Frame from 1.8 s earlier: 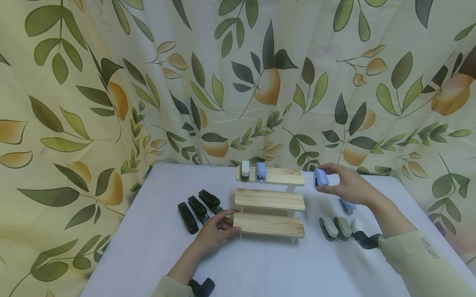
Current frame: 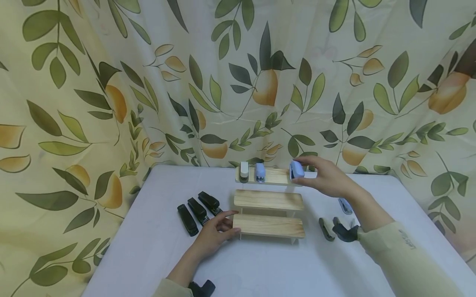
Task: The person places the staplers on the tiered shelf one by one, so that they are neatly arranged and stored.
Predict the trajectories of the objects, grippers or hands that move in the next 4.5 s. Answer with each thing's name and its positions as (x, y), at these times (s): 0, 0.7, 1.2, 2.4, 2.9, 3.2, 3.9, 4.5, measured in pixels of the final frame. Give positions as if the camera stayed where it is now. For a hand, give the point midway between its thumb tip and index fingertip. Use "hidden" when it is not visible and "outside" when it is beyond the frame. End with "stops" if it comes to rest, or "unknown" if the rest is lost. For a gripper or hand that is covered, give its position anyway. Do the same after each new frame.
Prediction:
small blue stapler: (297, 171) (287, 170) (280, 172) (277, 171) stops
right hand: (301, 170) (291, 171) (285, 172) (282, 171) (281, 172) (281, 171) (281, 171) (285, 170)

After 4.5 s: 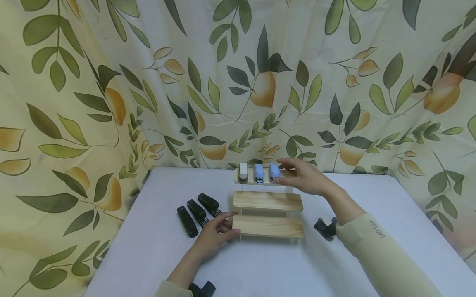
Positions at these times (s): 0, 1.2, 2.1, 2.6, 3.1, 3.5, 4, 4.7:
right hand: (284, 170) (313, 171) (329, 179) (335, 186) (341, 194) (346, 199) (348, 201) (350, 201)

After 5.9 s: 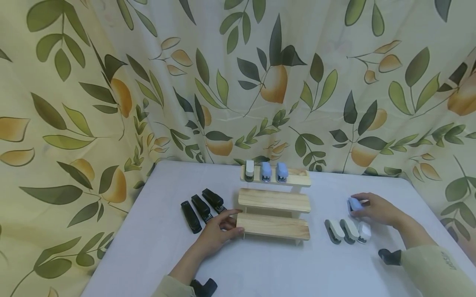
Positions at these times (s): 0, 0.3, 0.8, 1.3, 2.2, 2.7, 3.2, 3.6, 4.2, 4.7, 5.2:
small blue stapler: (355, 205) (355, 205) (354, 204) (352, 202) (344, 193) (337, 188) (332, 184) (329, 181) (326, 177) (320, 175) (312, 173)
right hand: (359, 205) (359, 204) (358, 203) (356, 202) (346, 192) (339, 187) (335, 183) (333, 181) (330, 177) (323, 176) (317, 174)

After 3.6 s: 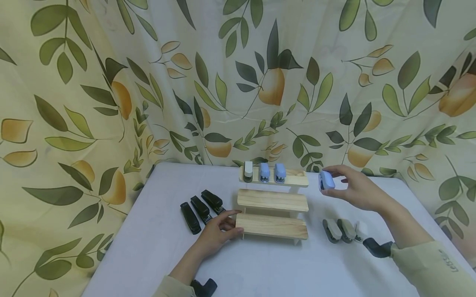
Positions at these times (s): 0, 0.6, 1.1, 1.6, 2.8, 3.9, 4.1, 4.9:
small blue stapler: (326, 181) (322, 177) (317, 174) (309, 173) (300, 173) stops
right hand: (330, 181) (327, 177) (320, 176) (314, 174) (305, 174) (301, 173) stops

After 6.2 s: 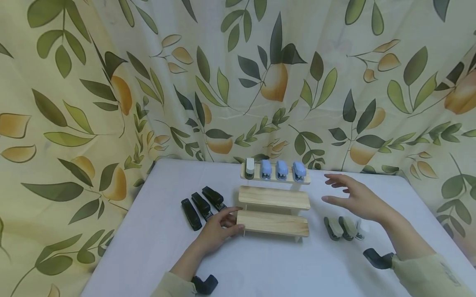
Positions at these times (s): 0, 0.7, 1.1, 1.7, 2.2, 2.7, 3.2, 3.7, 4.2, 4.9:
white and gray stapler: (333, 228) (333, 228) (333, 228) (333, 228) (333, 228) (333, 227) (333, 227) (332, 226) (329, 222) (327, 213)
right hand: (331, 187) (337, 205) (338, 209) (338, 220) (340, 224) (339, 225) (338, 225) (336, 225) (333, 219) (331, 212)

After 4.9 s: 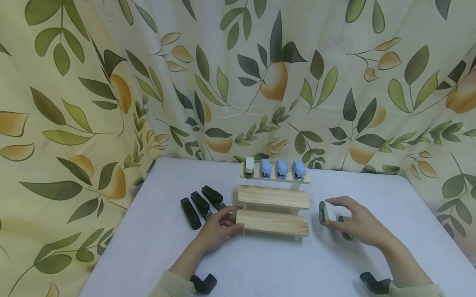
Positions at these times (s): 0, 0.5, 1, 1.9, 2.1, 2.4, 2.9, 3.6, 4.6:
white and gray stapler: (326, 213) (324, 208) (318, 205) (302, 200) (299, 199) (292, 198) (281, 197) (267, 196) (258, 193)
right hand: (331, 211) (329, 207) (325, 203) (307, 198) (303, 197) (297, 198) (286, 198) (273, 195) (264, 192)

